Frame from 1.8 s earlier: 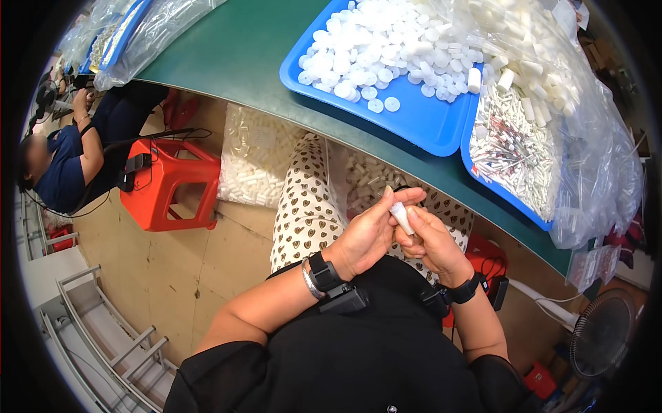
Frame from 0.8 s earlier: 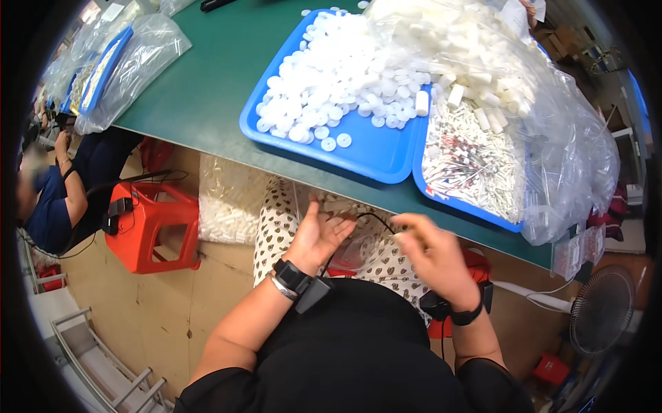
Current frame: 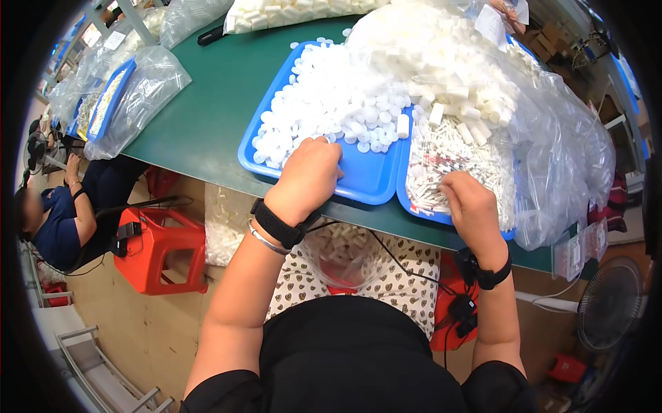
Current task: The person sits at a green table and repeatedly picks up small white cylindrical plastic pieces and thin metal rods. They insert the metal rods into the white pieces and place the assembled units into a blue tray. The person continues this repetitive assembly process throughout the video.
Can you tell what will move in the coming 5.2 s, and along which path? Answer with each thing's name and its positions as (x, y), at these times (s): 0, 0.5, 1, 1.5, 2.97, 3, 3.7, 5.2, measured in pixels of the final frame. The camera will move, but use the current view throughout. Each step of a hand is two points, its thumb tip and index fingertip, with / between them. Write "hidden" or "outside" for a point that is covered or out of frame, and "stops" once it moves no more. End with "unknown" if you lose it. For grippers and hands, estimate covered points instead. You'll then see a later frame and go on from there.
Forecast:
translucent white plastic disc: hidden (373, 196) (377, 212) (390, 223) (375, 218) (374, 218) (366, 207) (385, 218)
thin metal rod with white tip: hidden (439, 179) (399, 220) (399, 228) (391, 235) (391, 235) (385, 214) (399, 232)
small white plastic sleeve: hidden hidden hidden hidden hidden hidden (404, 219) (403, 235)
left hand: (336, 170)/(336, 161) (377, 197)/(382, 186) (363, 205)/(387, 206) (381, 219)/(396, 215) (362, 211)/(377, 221) (363, 211)/(377, 221) (359, 206)/(373, 195) (373, 215)/(390, 205)
right hand: (445, 190)/(447, 188) (451, 185)/(449, 178) (419, 227)/(423, 221) (412, 232)/(415, 227) (421, 195)/(422, 191) (422, 194)/(422, 190) (415, 220)/(416, 216) (470, 140)/(475, 132)

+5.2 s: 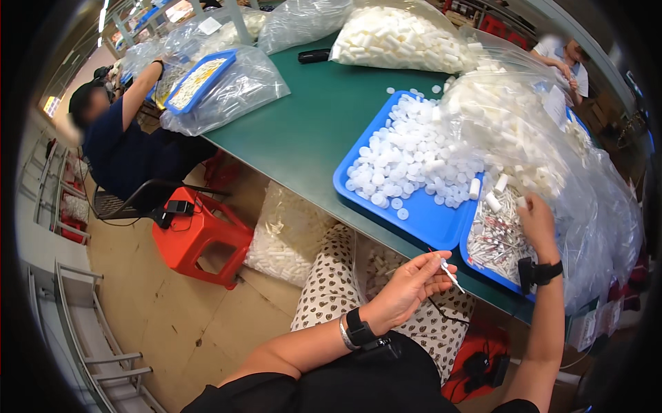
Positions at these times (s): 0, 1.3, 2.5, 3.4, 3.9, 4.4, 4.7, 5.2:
white plastic cylinder: (522, 202) (445, 285) (446, 274) (434, 288) (425, 289) (425, 290) (419, 291) (414, 297)
thin metal rod with white tip: (452, 278) (454, 304) hidden hidden hidden hidden hidden hidden
left hand: (435, 258)/(449, 254) (444, 283)/(450, 266) (451, 271)/(455, 271) (426, 273)/(449, 268) (413, 267)/(440, 269) (408, 268)/(437, 272) (408, 268)/(437, 279) (407, 270)/(432, 275)
right hand: (521, 209)/(526, 203) (511, 259)/(513, 253) (464, 292)/(467, 279) (433, 294)/(438, 279) (419, 295)/(428, 279) (419, 294)/(421, 285) (422, 293)/(412, 295) (424, 285)/(405, 303)

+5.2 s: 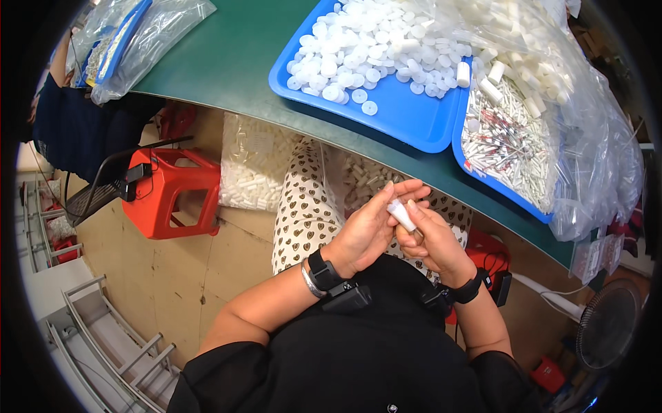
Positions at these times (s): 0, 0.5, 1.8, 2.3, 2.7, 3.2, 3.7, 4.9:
white plastic cylinder: hidden hidden hidden hidden (445, 75) (441, 103) stops
left hand: (388, 181)/(421, 186) (389, 189)/(420, 189) (424, 120)/(427, 103) (392, 53)/(377, 25) (428, 97)/(415, 60) (387, 24)/(369, 1) (421, 65)/(421, 49) (411, 175)/(427, 171)
right hand: (413, 200)/(392, 223) (411, 204)/(390, 218) (509, 170)/(510, 163) (499, 164)/(506, 160) (498, 162)/(505, 159) (496, 162)/(502, 159) (500, 161)/(504, 154) (462, 207)/(466, 200)

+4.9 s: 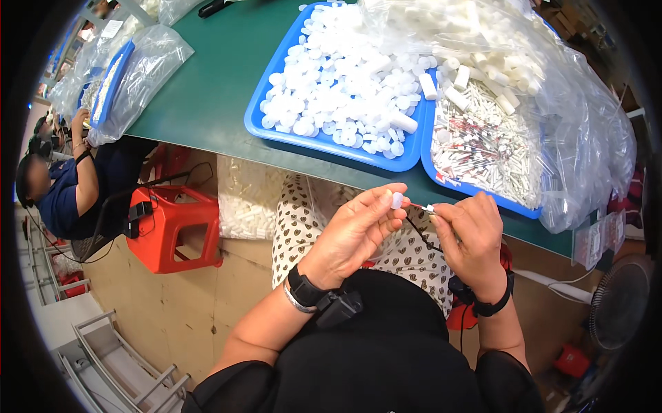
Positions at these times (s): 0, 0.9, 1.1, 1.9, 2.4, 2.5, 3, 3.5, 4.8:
white plastic cylinder: (403, 122) (403, 122) (403, 122) (403, 122) (403, 122) (403, 122) (403, 123) (399, 170) (407, 236)
translucent white plastic disc: (396, 200) (407, 208) (393, 200) (389, 189) (405, 198) (406, 196) (381, 186) (375, 183) (394, 224)
thin metal rod with white tip: (421, 206) (417, 216) (413, 215) (415, 196) (418, 204) (418, 203) (397, 201) (390, 201) hidden
small white plastic sleeve: hidden hidden hidden (450, 201) (426, 207) (426, 206) (401, 205) (394, 205) hidden
left hand: (383, 194)/(401, 188) (398, 204)/(411, 197) (383, 196)/(398, 190) (378, 185)/(392, 172) (396, 198)/(409, 180) (400, 200)/(411, 178) (368, 185)/(387, 173) (363, 182)/(382, 169) (405, 220)/(414, 221)
right hand: (439, 218)/(441, 211) (426, 219)/(425, 213) (469, 183)/(473, 176) (454, 206)/(457, 199) (436, 207)/(434, 215) (436, 200)/(430, 224) (415, 144)/(420, 131) (411, 183)/(409, 168) (549, 167)/(550, 164)

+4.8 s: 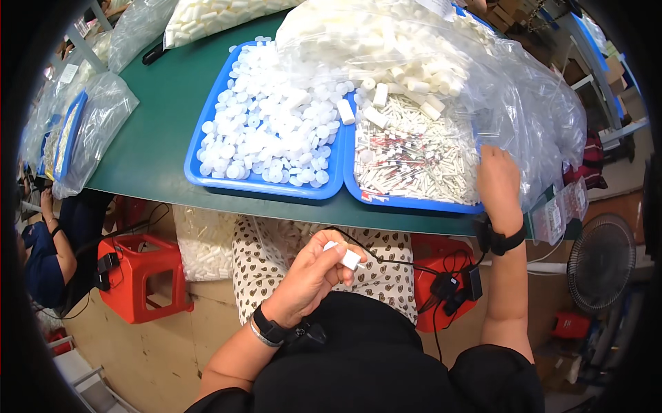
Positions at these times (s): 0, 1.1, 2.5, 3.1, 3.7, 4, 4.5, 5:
white plastic cylinder: (344, 256) (338, 252) (333, 255) (330, 246) (329, 256) (317, 256) hidden hidden
left hand: (339, 242)/(349, 241) (349, 254)/(353, 231) (322, 241)/(341, 220) (303, 232)/(336, 219) (299, 233)/(335, 226) (304, 241)/(327, 247) (335, 245)/(345, 239) (315, 175)/(317, 157)
right hand: (486, 160)/(487, 157) (351, 261)/(348, 246) (334, 263)/(329, 247) (327, 251)/(326, 241) (334, 238)/(321, 263) (313, 262)/(315, 255) (404, 172)/(405, 163) (406, 170)/(412, 166)

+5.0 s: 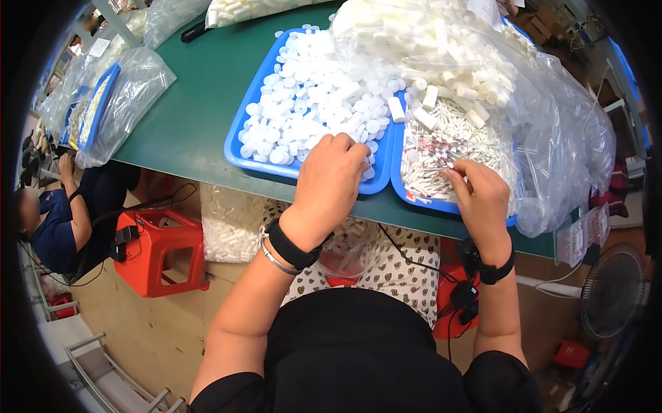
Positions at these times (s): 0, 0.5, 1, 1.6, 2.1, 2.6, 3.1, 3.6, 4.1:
translucent white plastic disc: hidden hidden (366, 219) (383, 226) (381, 226) (377, 223) (364, 207) (361, 208) (358, 209)
thin metal rod with white tip: (445, 169) (434, 188) (387, 225) (390, 234) (398, 240) (393, 235) (387, 216) (384, 216) (379, 216)
left hand: (361, 169)/(365, 151) (371, 158)/(364, 146) (353, 206)/(374, 206) (372, 226)/(391, 224) (370, 219)/(384, 214) (366, 218)/(378, 209) (351, 203)/(366, 191) unknown
right hand: (450, 175)/(457, 172) (441, 195)/(447, 192) (407, 235)/(408, 227) (392, 236)/(393, 234) (429, 194)/(432, 188) (436, 184)/(437, 182) (418, 229)/(419, 224) stops

